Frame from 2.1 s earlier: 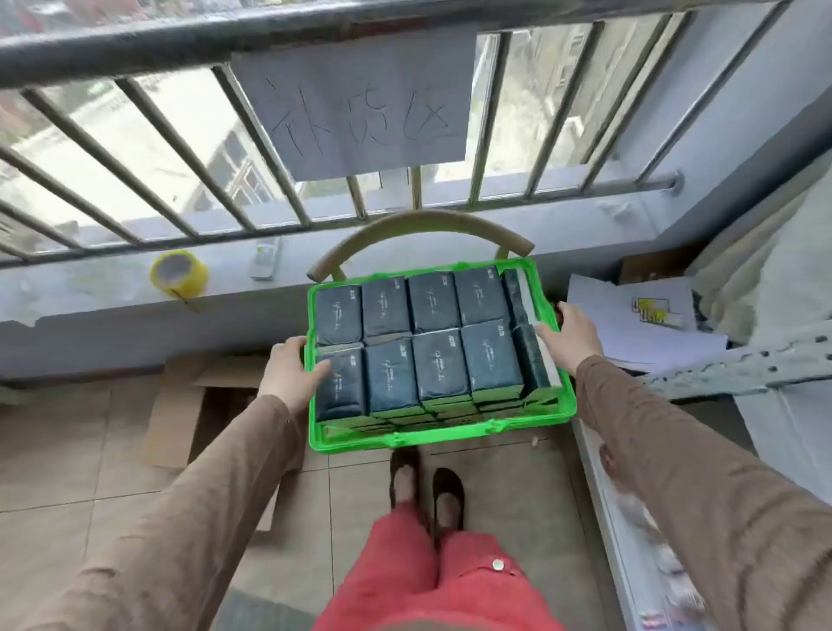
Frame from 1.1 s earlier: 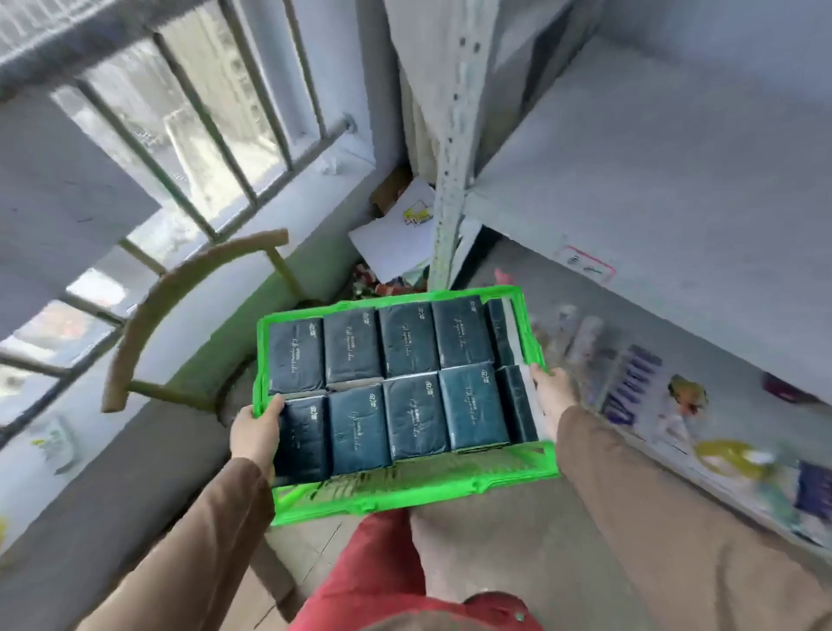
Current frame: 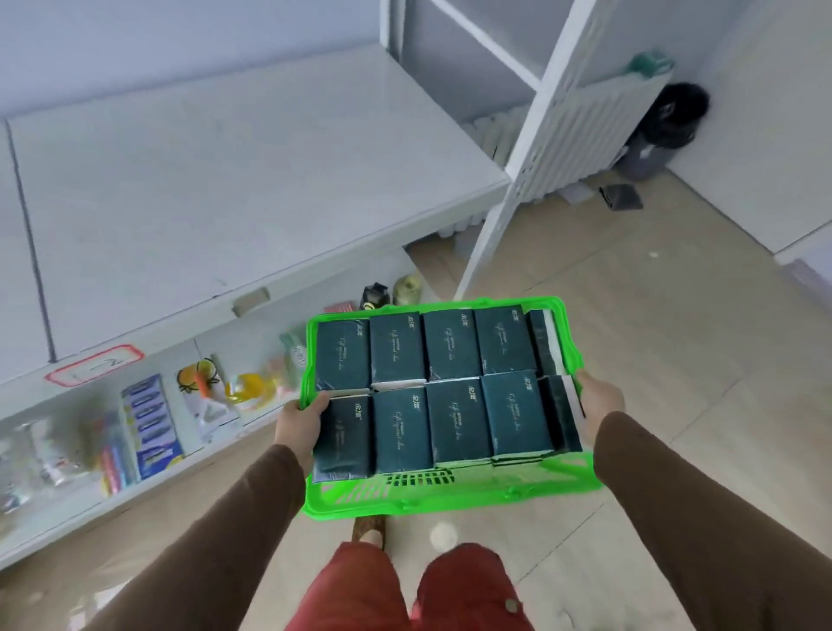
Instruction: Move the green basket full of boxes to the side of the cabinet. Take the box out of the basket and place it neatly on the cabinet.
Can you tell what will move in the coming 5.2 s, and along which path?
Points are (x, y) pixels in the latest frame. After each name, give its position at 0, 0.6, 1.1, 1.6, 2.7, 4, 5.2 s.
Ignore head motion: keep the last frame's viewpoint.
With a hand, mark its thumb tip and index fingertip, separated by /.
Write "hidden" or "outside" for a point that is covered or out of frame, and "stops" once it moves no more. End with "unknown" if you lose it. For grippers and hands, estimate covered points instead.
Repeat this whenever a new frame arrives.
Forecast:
green plastic basket: (449, 405) (521, 350) (519, 342) (511, 333) stops
dark green tissue box: (343, 436) (343, 436) (343, 436) (343, 436) (514, 351) outside outside
dark green tissue box: (402, 429) (402, 429) (402, 429) (402, 429) (548, 321) outside outside
left hand: (329, 394)/(326, 402) (468, 353)/(464, 356) (479, 355)/(477, 353) (508, 349)/(492, 330) (526, 372)/(499, 350) outside outside
right hand: (574, 370)/(568, 392) (616, 280)/(613, 294) (592, 274)/(592, 284) (567, 332)/(567, 336) (537, 333)/(538, 353) outside outside

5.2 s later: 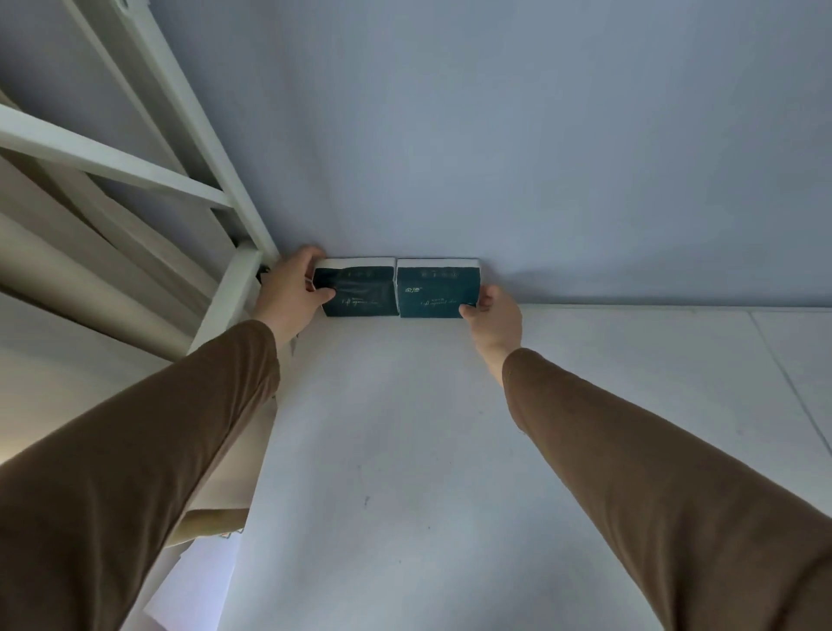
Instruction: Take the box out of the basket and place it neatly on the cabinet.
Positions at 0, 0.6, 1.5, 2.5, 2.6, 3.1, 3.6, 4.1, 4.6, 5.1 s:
dark green tissue box: outside outside outside outside outside outside outside outside (479, 555) (356, 346)
dark green tissue box: outside outside outside outside outside outside outside outside (668, 502) (464, 335)
left hand: (335, 291)/(328, 262) (545, 395)/(543, 356) outside outside outside outside outside outside (463, 600)/(440, 565) (336, 350)/(327, 328)
right hand: (464, 309)/(471, 299) (709, 436)/(715, 402) outside outside outside outside outside outside (678, 523)/(696, 495) (483, 354)/(503, 342)

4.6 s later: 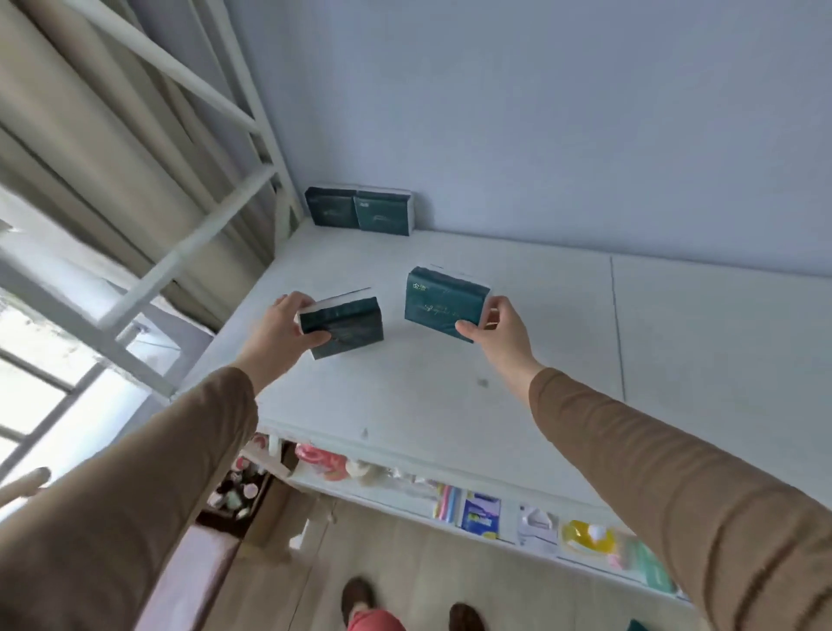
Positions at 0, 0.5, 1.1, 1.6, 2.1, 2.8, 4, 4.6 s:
dark green tissue box: (342, 324) (322, 233) (328, 221) (324, 213) stops
dark green tissue box: (447, 303) (389, 234) (382, 229) (380, 220) stops
left hand: (324, 336)/(314, 313) (305, 230)/(302, 215) (314, 221)/(305, 193) (483, 302)/(495, 283) outside outside outside outside/(604, 605)
right hand: (457, 323)/(480, 317) (396, 247)/(414, 245) (393, 242)/(415, 234) (555, 341)/(570, 323) outside outside outside outside

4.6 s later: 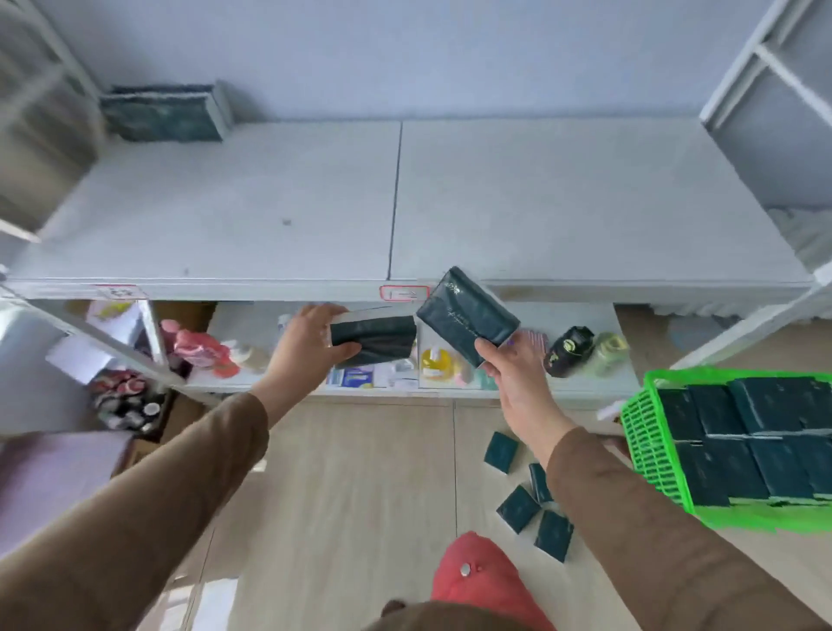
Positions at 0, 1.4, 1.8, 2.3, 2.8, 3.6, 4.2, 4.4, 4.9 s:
dark green tissue box: (373, 338) (135, 130) (131, 127) stops
dark green tissue box: (467, 316) (189, 130) stops
dark green tissue box: (780, 409) (780, 409) (780, 409) (780, 409) (780, 409) (780, 409) (780, 409) (783, 411) (789, 428)
dark green tissue box: (821, 409) (821, 409) (821, 409) (821, 409) (821, 409) (821, 409) (821, 409) (814, 407) outside
left hand: (356, 346)/(346, 315) (120, 130)/(115, 113) (121, 130)/(103, 102) (257, 174)/(265, 155) (482, 313)/(501, 293) (763, 392)/(774, 373) (790, 423)/(794, 377) (770, 429)/(787, 379) (773, 424)/(764, 396)
right hand: (476, 346)/(484, 329) (209, 146)/(222, 141) (201, 145)/(227, 135) (300, 185)/(317, 172) (526, 348)/(547, 337) (808, 442)/(831, 443) (820, 417)/(825, 447) (803, 411)/(807, 447) (820, 409)/(806, 428)

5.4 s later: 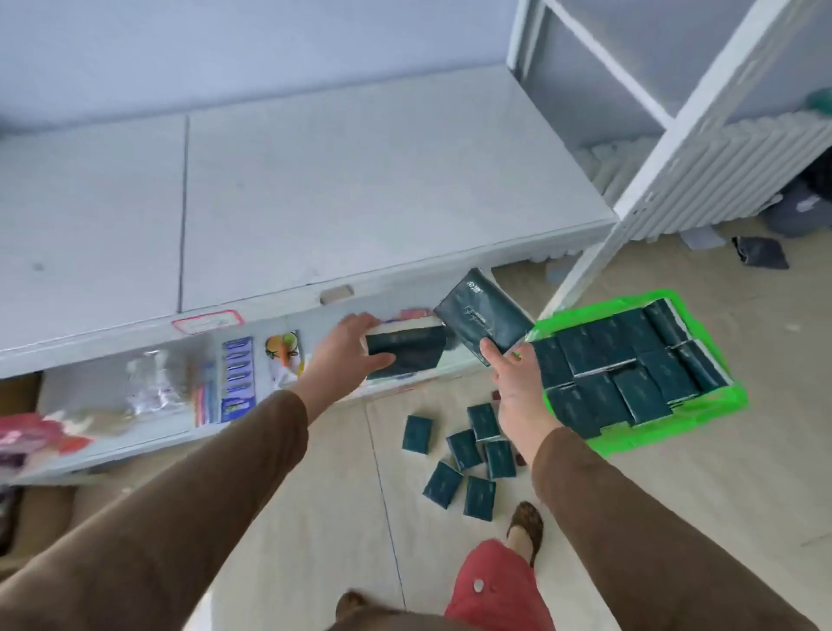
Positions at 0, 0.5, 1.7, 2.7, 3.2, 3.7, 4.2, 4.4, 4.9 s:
dark green tissue box: (406, 347) outside outside hidden hidden hidden hidden hidden hidden
dark green tissue box: (484, 315) (117, 251) outside outside stops
left hand: (392, 354)/(381, 329) outside outside (68, 259)/(82, 235) (374, 391)/(390, 369) (548, 371)/(556, 355) (555, 370)/(554, 339) (554, 381)/(551, 345) (563, 374)/(546, 345)
right hand: (479, 341)/(504, 355) (139, 280)/(164, 267) outside (97, 268)/(123, 252) (420, 424)/(442, 409) (591, 422)/(611, 413) (595, 426)/(605, 417) (577, 431)/(597, 419) (586, 422)/(603, 420)

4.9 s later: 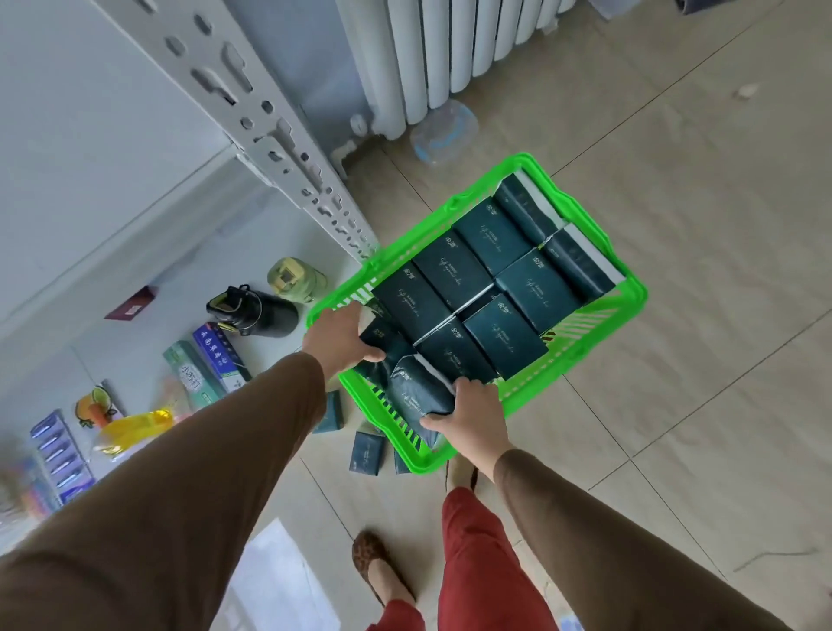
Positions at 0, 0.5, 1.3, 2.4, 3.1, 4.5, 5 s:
dark green tissue box: (382, 340) (70, 555) outside outside outside hidden hidden
dark green tissue box: (420, 396) (126, 573) outside outside outside hidden hidden
left hand: (382, 357)/(358, 317) (64, 564)/(25, 521) outside outside outside (317, 372)/(325, 327) (399, 304)/(422, 285)
right hand: (423, 417)/(452, 398) (201, 550)/(217, 516) outside outside outside (415, 426)/(451, 416) (460, 374)/(473, 382)

